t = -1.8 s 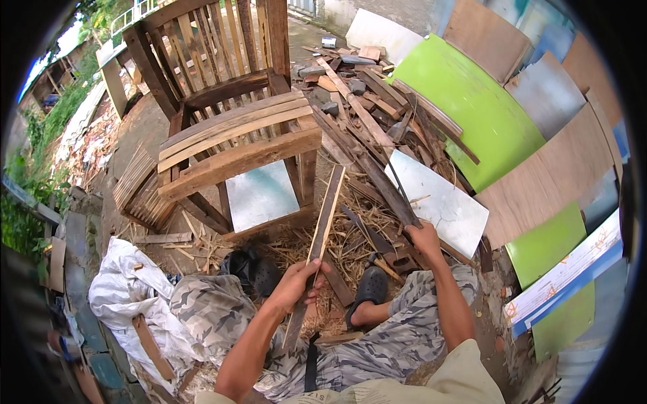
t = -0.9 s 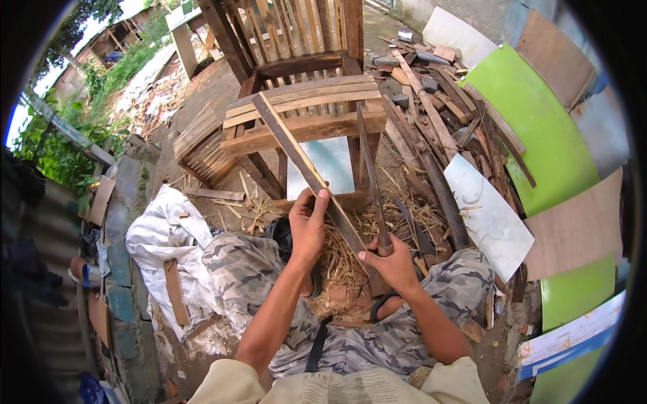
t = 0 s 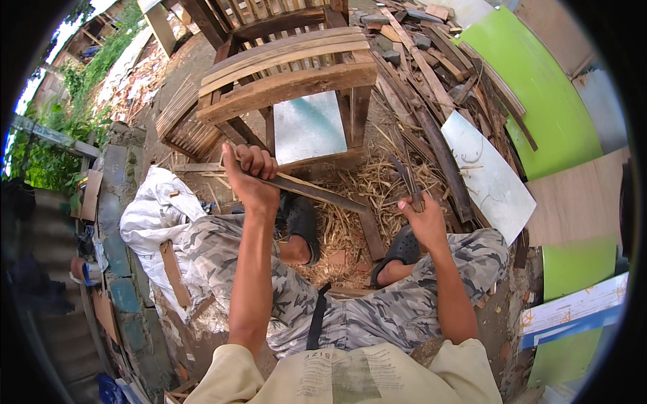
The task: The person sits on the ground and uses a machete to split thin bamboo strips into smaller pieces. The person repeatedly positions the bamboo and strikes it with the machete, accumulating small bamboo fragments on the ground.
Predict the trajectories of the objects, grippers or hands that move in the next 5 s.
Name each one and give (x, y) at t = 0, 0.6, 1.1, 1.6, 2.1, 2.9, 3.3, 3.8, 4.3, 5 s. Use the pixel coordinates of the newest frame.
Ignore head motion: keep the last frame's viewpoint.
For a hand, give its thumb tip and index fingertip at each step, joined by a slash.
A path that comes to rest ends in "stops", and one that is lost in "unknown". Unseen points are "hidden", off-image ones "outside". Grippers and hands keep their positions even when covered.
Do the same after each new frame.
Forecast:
thin wooden strip: (306, 189) (353, 209) (359, 207) (354, 209) (352, 200) (355, 202) (351, 202) (356, 200) (350, 201) (345, 203)
machete: (412, 185) (385, 227) (365, 221) (345, 220) (347, 215) (352, 218) (348, 216) (352, 220) (344, 215) (342, 218)
left hand: (219, 145)/(246, 166) (328, 188)/(334, 196) (332, 186)/(336, 195) (314, 184)/(318, 197) (321, 179)/(324, 191) (323, 182)/(326, 195) (318, 182)/(322, 195) (328, 182)/(332, 193) (317, 184)/(322, 196) (312, 189)/(320, 201)
right hand: (402, 203)/(410, 204) (379, 252)/(390, 255) (358, 255)/(369, 257) (353, 257)/(359, 259) (352, 254)/(359, 254) (353, 251)/(358, 252) (352, 253)/(359, 254) (357, 253)/(362, 255) (352, 251)/(359, 253) (352, 251)/(357, 250)

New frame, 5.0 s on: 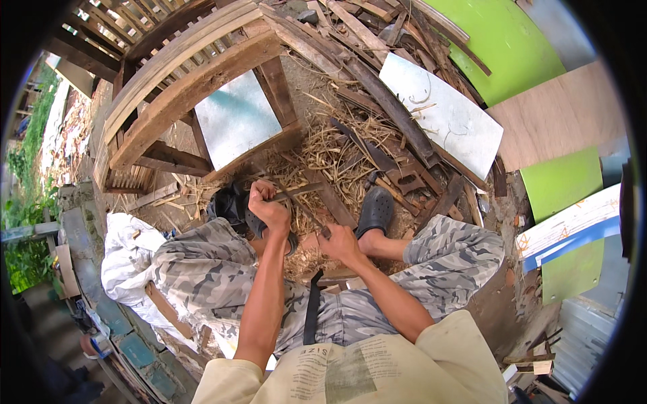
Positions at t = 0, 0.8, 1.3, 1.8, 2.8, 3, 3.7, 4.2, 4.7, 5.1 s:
thin wooden strip: (292, 193) (294, 184) (283, 196) (271, 227) (304, 198) (310, 195) (304, 187) (298, 187) (301, 182) (303, 180)
machete: (298, 204) (321, 199) (319, 197) (298, 211) (320, 196) (322, 198) (313, 200) (303, 202) (317, 199) (306, 201)
left hand: (251, 190)/(265, 199) (278, 177)/(295, 184) (268, 195)/(283, 199) (245, 224)/(258, 230) (281, 186)/(292, 201) (287, 184)/(296, 199) (269, 174)/(283, 188) (264, 173)/(274, 187) (268, 165)/(279, 179) (266, 161)/(278, 176)
right hand: (320, 236)/(325, 232) (336, 230)/(344, 231) (332, 225)/(340, 231) (316, 235)/(325, 240) (335, 232)/(342, 231) (332, 232)/(337, 236) (329, 231)/(336, 231) (331, 235)/(337, 232) (325, 228)/(333, 233) (319, 229)/(325, 231)

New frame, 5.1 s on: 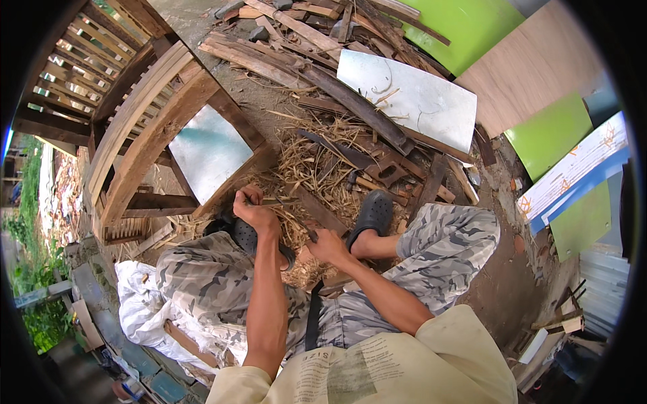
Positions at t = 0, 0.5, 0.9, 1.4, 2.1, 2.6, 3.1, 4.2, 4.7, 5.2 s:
thin wooden strip: (275, 201) (269, 204) (264, 204) (260, 207) (248, 219) (240, 196) (254, 202) (262, 220) (276, 213) (272, 211)
machete: (289, 216) (280, 214) (290, 220) (313, 211) (313, 211) (314, 172) (357, 76) (348, 177) (296, 216) (286, 218)
left hand: (237, 192)/(251, 203) (236, 195)/(246, 208) (226, 198)/(238, 209) (218, 203)/(231, 212) (198, 228)/(216, 232) (168, 255)/(189, 253) (166, 261)/(186, 264) (225, 227)/(242, 233) (243, 214)/(258, 222) (235, 213)/(247, 222)
right hand: (307, 240)/(314, 241) (310, 243)/(318, 243) (315, 245)/(323, 244) (324, 238)/(334, 238) (329, 236)/(338, 242) (343, 216)/(354, 213) (349, 137)/(348, 145) (357, 191)/(377, 188) (308, 240)/(323, 241) (305, 247)/(313, 247)

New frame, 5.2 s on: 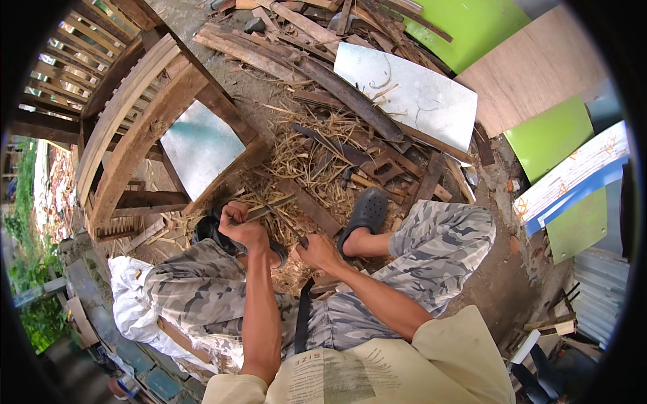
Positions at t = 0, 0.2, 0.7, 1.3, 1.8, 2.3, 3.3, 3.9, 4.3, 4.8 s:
thin wooden strip: (261, 210) (258, 210) (256, 211) (259, 208) (252, 208) (247, 201) (249, 218) (253, 214) (254, 215) (259, 215)
machete: (277, 216) (275, 218) (275, 216) (292, 207) (287, 215) (285, 214) (278, 219) (262, 221) (257, 224) (294, 212)
left hand: (223, 213)/(236, 221) (219, 213)/(231, 221) (221, 209)/(234, 220) (222, 208)/(235, 218) (221, 203)/(235, 214) (230, 195)/(234, 191) (199, 211)/(219, 221) (189, 216)/(205, 223) (196, 211)/(214, 221) (204, 207)/(224, 218)
right hand: (296, 247)/(304, 246) (295, 249)/(304, 247) (300, 246)/(309, 246) (311, 239)/(321, 239) (309, 242)/(316, 238) (306, 239)/(313, 238) (299, 248)/(308, 244) (290, 251)/(297, 249) (296, 251)/(305, 248) (311, 242)/(319, 242)

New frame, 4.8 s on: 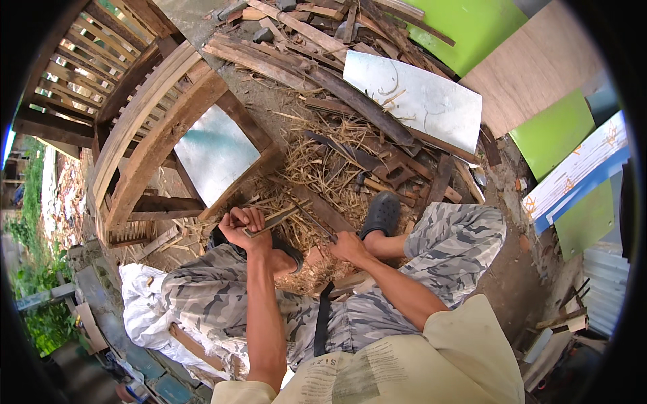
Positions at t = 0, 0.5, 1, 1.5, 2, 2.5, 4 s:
thin wooden strip: (278, 218) (275, 215) (268, 219) (271, 215) (273, 216) (266, 223) (272, 213)
machete: (310, 217) (287, 223) (311, 219) (298, 219) (277, 223) (271, 228) (310, 214)
left hand: (223, 211)/(243, 221) (222, 212)/(241, 224) (219, 210)/(237, 221) (215, 208)/(232, 219) (214, 211)/(231, 223) (212, 219)/(228, 230) (217, 204)/(233, 215)
right hand: (327, 246)/(334, 246) (321, 247)/(329, 247) (328, 244)/(336, 241) (328, 247)/(336, 244) (303, 250)/(311, 248) (305, 253)/(314, 252) (325, 244)/(331, 241)

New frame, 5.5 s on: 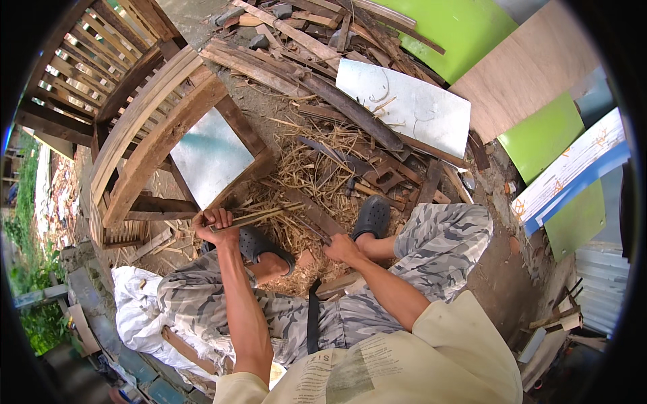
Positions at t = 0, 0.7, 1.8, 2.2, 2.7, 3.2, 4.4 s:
thin wooden strip: (254, 216) (266, 217) (261, 216) (266, 212) (277, 187) (303, 176) (311, 150)
machete: (306, 224) (288, 222) (291, 221) (291, 220) (376, 137) (414, 71) (333, 76)
left hand: (201, 210)/(211, 221) (214, 211)/(227, 224) (208, 207)/(222, 219) (213, 200)/(227, 212) (178, 222)/(194, 237) (182, 223)/(195, 237) (307, 161)/(312, 163)
right hand: (331, 247)/(335, 245) (308, 246)/(315, 247) (317, 249)/(326, 247) (314, 246)/(324, 251) (361, 168)/(362, 178) (380, 134)/(386, 126) (334, 155)/(345, 151)

